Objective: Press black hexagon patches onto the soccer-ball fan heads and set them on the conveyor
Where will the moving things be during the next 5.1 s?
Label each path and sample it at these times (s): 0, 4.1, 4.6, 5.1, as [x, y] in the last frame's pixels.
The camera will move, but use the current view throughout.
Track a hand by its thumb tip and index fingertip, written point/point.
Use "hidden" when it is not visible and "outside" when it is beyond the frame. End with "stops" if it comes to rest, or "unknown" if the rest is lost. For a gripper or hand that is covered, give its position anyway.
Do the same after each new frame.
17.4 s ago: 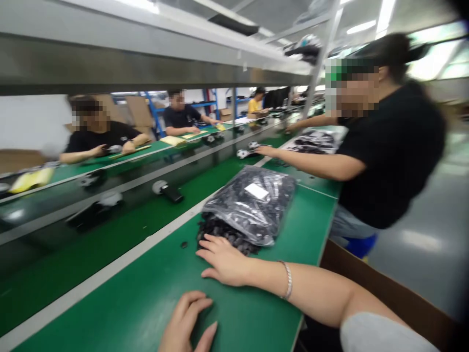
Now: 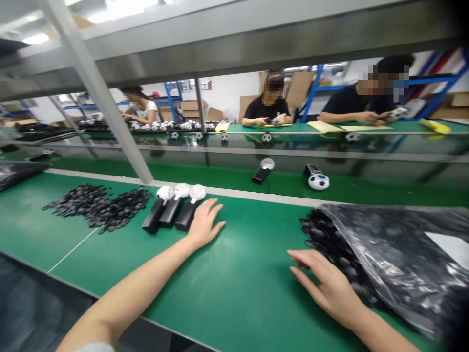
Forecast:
handheld fan with white ball head and black handle: [190, 207] hidden hidden [272, 240]
right hand: [299, 270]/[290, 255] [312, 259]/[304, 248] [307, 258]/[300, 248] [321, 254]/[316, 252]

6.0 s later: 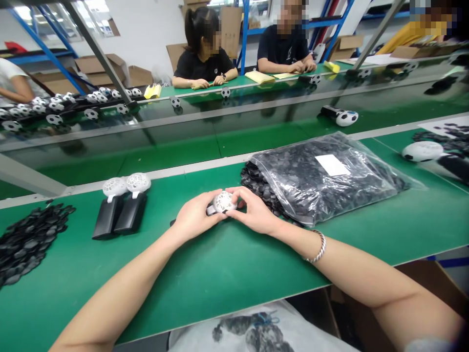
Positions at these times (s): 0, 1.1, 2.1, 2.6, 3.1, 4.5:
black hexagon patch: [226, 212] [211, 212] [208, 214] [207, 212] hidden hidden
black hexagon patch: hidden hidden [225, 218] [222, 217] [214, 220] hidden
left hand: [225, 215]/[224, 192] [202, 206]/[223, 192] [227, 223]/[224, 195] [226, 224]/[225, 197] [221, 229]/[229, 200] [227, 223]/[230, 206]
right hand: [228, 213]/[232, 206] [238, 200]/[239, 197] [226, 217]/[229, 217] [224, 217]/[229, 207] [249, 213]/[246, 214] [226, 217]/[229, 212]

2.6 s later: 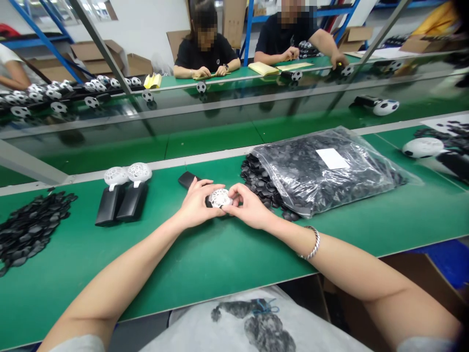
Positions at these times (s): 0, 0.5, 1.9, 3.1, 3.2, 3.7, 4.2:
handheld fan with white ball head and black handle: [210, 196] [214, 194] [218, 190] [219, 190] [221, 190] stops
black hexagon patch: hidden hidden [225, 208] [225, 207] [226, 208] [214, 205] [210, 204]
left hand: [226, 214]/[225, 188] [221, 218]/[230, 191] [227, 213]/[231, 197] [227, 211]/[231, 196] [226, 214]/[232, 198] [219, 210]/[222, 187] [217, 208]/[219, 186]
right hand: [224, 208]/[229, 198] [248, 204]/[246, 205] [227, 207]/[229, 202] [224, 208]/[226, 199] [228, 204]/[230, 197] [240, 200]/[243, 197] [244, 196]/[236, 193]

